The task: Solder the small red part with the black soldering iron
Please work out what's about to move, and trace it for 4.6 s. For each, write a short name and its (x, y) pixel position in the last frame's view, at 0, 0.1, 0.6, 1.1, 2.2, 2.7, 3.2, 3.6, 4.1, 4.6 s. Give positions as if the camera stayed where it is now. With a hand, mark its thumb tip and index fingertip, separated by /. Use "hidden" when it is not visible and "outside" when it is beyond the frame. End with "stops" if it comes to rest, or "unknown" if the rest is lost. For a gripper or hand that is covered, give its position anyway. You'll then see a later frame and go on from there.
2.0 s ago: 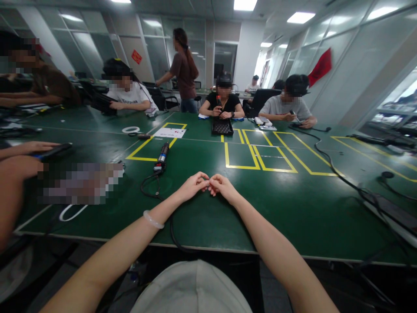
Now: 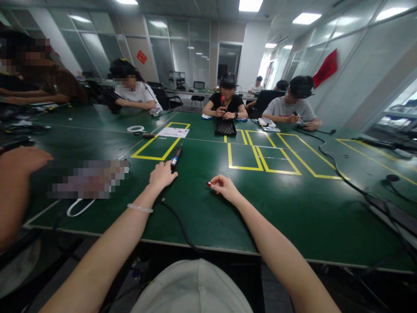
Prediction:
black corded soldering iron: (175, 160) (180, 161) (201, 169) (204, 171) (203, 171) (204, 170) (209, 172) (209, 172) (208, 172) (198, 165)
small red part: (209, 183) (209, 183) (209, 182) (210, 182) (209, 184) (209, 183) (207, 186) (206, 186) (205, 185) (195, 177)
left hand: (177, 172)/(172, 163) (182, 174)/(178, 165) (200, 186)/(198, 172) (202, 187)/(201, 173) (202, 187)/(201, 173) (202, 188)/(201, 173) (204, 191)/(206, 175) (207, 191)/(206, 175) (207, 187)/(206, 175) (197, 180)/(197, 168)

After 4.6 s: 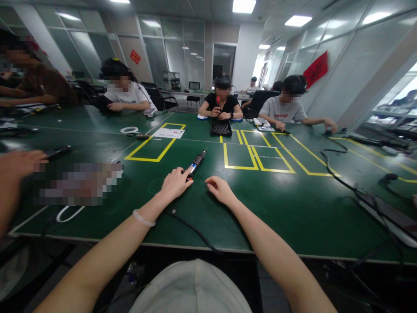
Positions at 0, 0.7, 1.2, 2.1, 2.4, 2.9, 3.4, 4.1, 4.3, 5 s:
black corded soldering iron: (194, 166) (152, 156) (151, 156) (156, 156) (155, 160) (155, 160) (155, 160) (154, 159) (155, 158) (197, 169)
small red part: (191, 178) hidden hidden (162, 164) (203, 177) (206, 186) stops
left hand: (192, 181)/(192, 169) (155, 167)/(150, 161) (155, 169)/(149, 164) (165, 165)/(163, 165) (204, 180)/(208, 174) (207, 190)/(212, 176) (205, 190)/(211, 178) (156, 168)/(150, 166) (158, 168)/(150, 165) (196, 184)/(195, 171)

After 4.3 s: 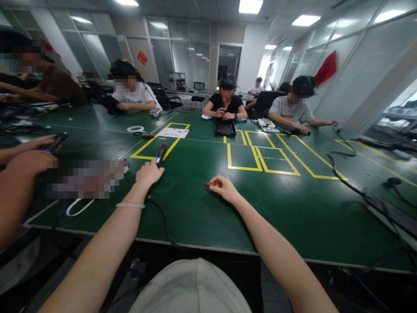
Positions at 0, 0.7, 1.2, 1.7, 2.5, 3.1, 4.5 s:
black corded soldering iron: (160, 156) (201, 169) (208, 172) (208, 173) (209, 171) (201, 166) (161, 153)
left hand: (162, 167)/(155, 163) (200, 184)/(199, 170) (204, 190)/(207, 175) (205, 191)/(207, 174) (208, 187)/(206, 174) (198, 179)/(196, 169) (168, 161)/(166, 161)

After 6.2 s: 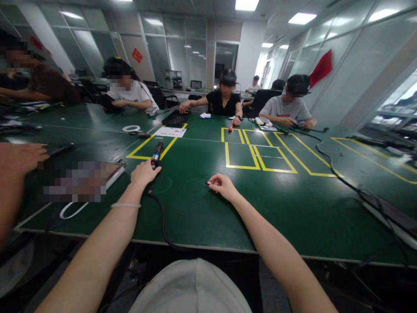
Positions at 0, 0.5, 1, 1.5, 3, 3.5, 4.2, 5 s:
black corded soldering iron: (156, 156) (157, 157) (193, 167) (209, 173) (200, 164) (161, 155) (155, 155) (155, 155)
left hand: (161, 167)/(152, 164) (163, 170)/(154, 165) (192, 185)/(190, 175) (207, 191)/(206, 175) (198, 180)/(195, 168) (162, 167)/(156, 160) (156, 167)/(152, 165) (156, 164)/(151, 163)

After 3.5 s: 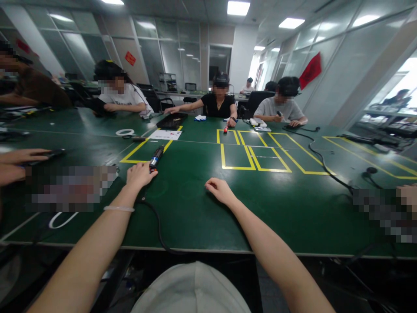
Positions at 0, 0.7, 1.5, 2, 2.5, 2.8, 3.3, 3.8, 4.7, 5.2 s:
black corded soldering iron: (156, 159) (149, 159) (150, 159) (148, 162) (148, 162) (148, 162) (150, 159) (153, 162) (200, 174) (201, 174)
left hand: (157, 171)/(151, 164) (151, 171)/(147, 169) (151, 168)/(146, 167) (187, 171)/(188, 173) (207, 182)/(209, 177) (207, 186)/(205, 184) (163, 172)/(157, 164) (156, 177)/(149, 168) (199, 194)/(198, 179) (201, 193)/(198, 179)

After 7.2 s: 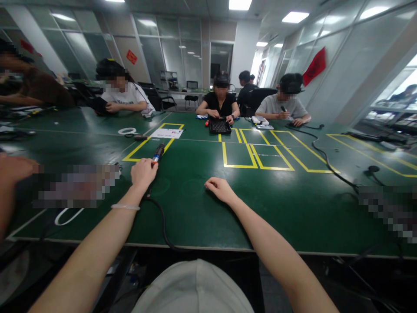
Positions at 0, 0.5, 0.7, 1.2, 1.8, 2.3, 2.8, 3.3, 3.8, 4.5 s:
black corded soldering iron: (157, 156) (156, 159) (156, 159) (156, 159) (156, 158) (156, 158) (187, 171) (200, 175) (201, 175) (203, 171)
small red part: (154, 163) (206, 184) (207, 183) (207, 183) (206, 182) (206, 183) (203, 186) (204, 186) (203, 187) (200, 184)
left hand: (157, 164)/(155, 164) (208, 180)/(212, 176) (208, 180)/(211, 175) (207, 184)/(206, 183) (165, 168)/(159, 160) (159, 171)/(153, 163) (189, 190)/(187, 172) (199, 195)/(200, 175) (201, 194)/(202, 177) (203, 187)/(202, 174)

